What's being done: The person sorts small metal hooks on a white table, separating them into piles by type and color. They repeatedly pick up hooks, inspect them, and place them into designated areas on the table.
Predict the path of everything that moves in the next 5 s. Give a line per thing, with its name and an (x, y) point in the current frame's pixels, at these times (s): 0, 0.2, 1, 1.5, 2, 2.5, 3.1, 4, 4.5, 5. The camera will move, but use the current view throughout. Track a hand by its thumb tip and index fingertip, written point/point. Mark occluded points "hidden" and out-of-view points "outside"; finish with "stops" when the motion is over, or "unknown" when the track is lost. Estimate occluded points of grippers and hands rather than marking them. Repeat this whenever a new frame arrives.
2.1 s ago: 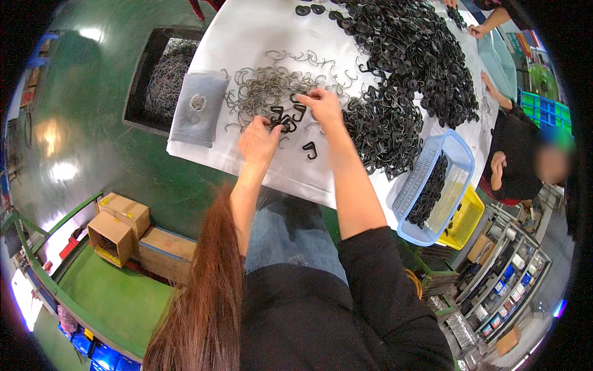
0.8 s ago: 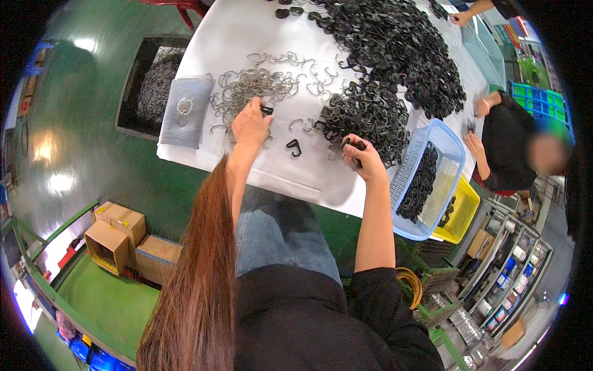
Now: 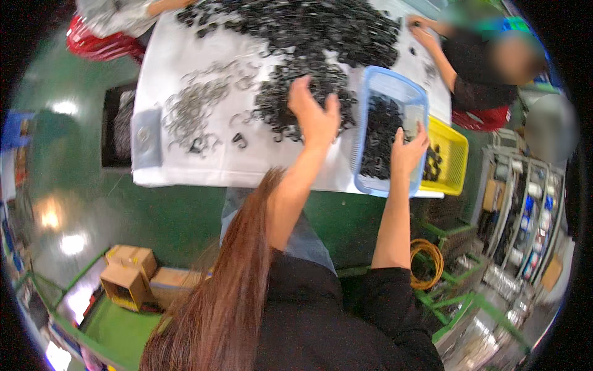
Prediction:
black plastic hook: (239, 140) (239, 140) (247, 116) hidden hidden hidden hidden hidden hidden hidden
clump of mixed black and metal hooks: hidden hidden hidden (285, 119) (274, 103) (251, 105) (248, 104) (233, 111) (223, 113) (237, 124)
left hand: (329, 101)/(305, 84) (218, 135)/(199, 133) (243, 125)/(242, 120) (262, 96)/(257, 89) (273, 91)/(272, 88) (228, 98)/(223, 89) (244, 131)/(239, 119) (228, 88)/(220, 68) (198, 97)/(191, 85) (215, 101)/(207, 92)
right hand: (395, 129)/(413, 124) (273, 140)/(278, 133) (253, 122)/(256, 117) (363, 144)/(370, 135) (262, 112)/(278, 101) (281, 118)/(284, 99) (312, 103)/(305, 99) (238, 68)/(244, 52) (237, 88)/(241, 71) (243, 87)/(250, 74)

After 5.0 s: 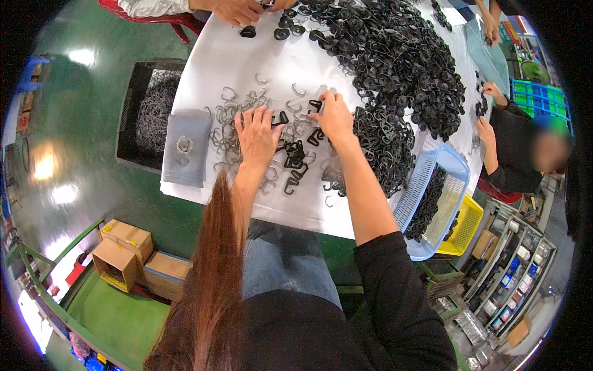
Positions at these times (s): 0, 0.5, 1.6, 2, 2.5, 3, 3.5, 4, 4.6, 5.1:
handful of black hooks: hidden hidden (312, 132) (341, 153) (301, 149) (325, 158) (284, 135) (312, 146) (336, 154) (298, 173)
handful of black hooks: hidden hidden hidden hidden hidden hidden hidden (237, 148) (237, 131) (249, 131)
left hand: (279, 124)/(272, 111) (275, 123)/(275, 111) (268, 140)/(268, 146) (267, 144)/(261, 143) (261, 142)/(257, 141) (248, 140)/(251, 138) (240, 139)/(244, 140) (246, 141)/(248, 137) (249, 131)/(245, 124) (254, 128)/(251, 128)
right hand: (311, 114)/(322, 101) (334, 129)/(341, 121) (309, 138)/(323, 125) (339, 137)/(336, 135) (299, 157)/(307, 149) (315, 139)/(310, 142) (283, 145)/(294, 136) (301, 133)/(302, 132) (332, 140)/(329, 137) (292, 182)/(301, 166)

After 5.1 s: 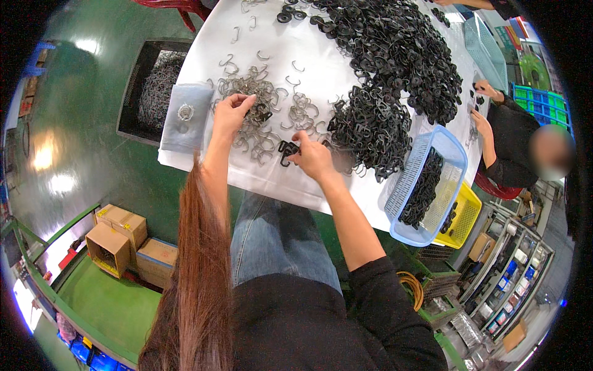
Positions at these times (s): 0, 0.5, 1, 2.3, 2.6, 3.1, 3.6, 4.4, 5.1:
handful of black hooks: (295, 148) (311, 151) (429, 187) hidden hidden hidden hidden hidden hidden
handful of black hooks: (249, 105) (260, 106) (250, 126) (316, 171) (421, 192) hidden hidden hidden hidden
clump of mixed black and metal hooks: hidden hidden hidden hidden hidden (336, 151) (303, 112) (309, 117) (309, 117)
left hand: (254, 100)/(251, 102) (268, 106)/(258, 104) (248, 102)/(253, 113) (315, 158)/(322, 155) (421, 190)/(419, 173) (319, 158)/(317, 130) (268, 118)/(265, 98) (301, 77)/(294, 62) (313, 83)/(305, 80)
right hand: (289, 157)/(298, 142) (303, 157)/(310, 153) (427, 183)/(437, 180) (348, 159)/(355, 159) (429, 205)/(439, 204) (346, 178)/(347, 154) (313, 117)/(313, 102) (368, 121)/(363, 112) (329, 65)/(348, 66)

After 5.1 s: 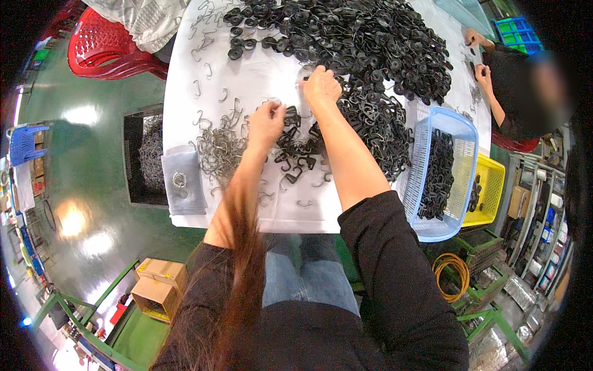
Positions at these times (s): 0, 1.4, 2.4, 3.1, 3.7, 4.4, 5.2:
handful of black hooks: hidden hidden hidden (274, 147) (281, 147) (288, 139) (295, 130)
left hand: (288, 110)/(280, 109) (257, 130)/(254, 126) (261, 163)/(253, 159) (279, 130)/(283, 133) (296, 141)/(295, 139) (323, 140)/(313, 132) (315, 112)/(312, 113)
right hand: (300, 82)/(320, 75) (312, 95)/(311, 90) (318, 136)/(316, 138) (328, 156)/(335, 150) (325, 144)/(338, 133) (362, 140)/(359, 138) (365, 151)/(364, 152)

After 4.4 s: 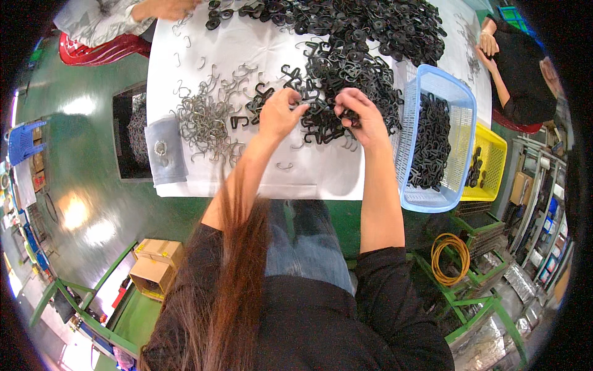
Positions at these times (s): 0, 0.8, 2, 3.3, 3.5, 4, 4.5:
handful of black hooks: (265, 100) (273, 91) hidden hidden hidden hidden hidden
handful of black hooks: (350, 115) (356, 116) hidden hidden hidden (329, 95) hidden
left hand: (302, 101)/(293, 93) (292, 72)/(290, 74) (312, 93)/(311, 88) (244, 122)/(235, 117) (244, 123)/(236, 118) (270, 93)/(260, 91) (248, 97)/(248, 95)
right hand: (342, 98)/(339, 96) (347, 109)/(347, 112) (334, 110)/(335, 99) (287, 104)/(293, 93) (280, 106)/(288, 96) (321, 96)/(321, 91) (331, 102)/(332, 100)

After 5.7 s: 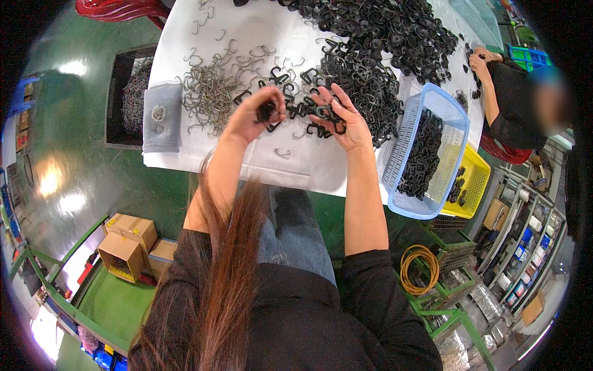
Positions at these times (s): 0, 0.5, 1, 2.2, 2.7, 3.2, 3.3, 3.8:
handful of black hooks: (267, 111) (257, 98) (247, 85) hidden (428, 161) hidden hidden hidden
handful of black hooks: (332, 113) (339, 118) (336, 132) (385, 137) (432, 179) hidden hidden hidden
left hand: (274, 91)/(282, 95) (310, 81)/(299, 72) (252, 63)/(265, 65) (272, 126)/(264, 123) (432, 161)/(422, 149) (265, 92)/(254, 82) (267, 92)/(258, 82) (229, 91)/(236, 87)
right hand: (333, 102)/(330, 86) (335, 99)/(332, 95) (322, 115)/(322, 117) (376, 122)/(376, 120) (438, 168)/(439, 168) (290, 81)/(291, 74) (285, 76)/(284, 67) (278, 84)/(287, 71)

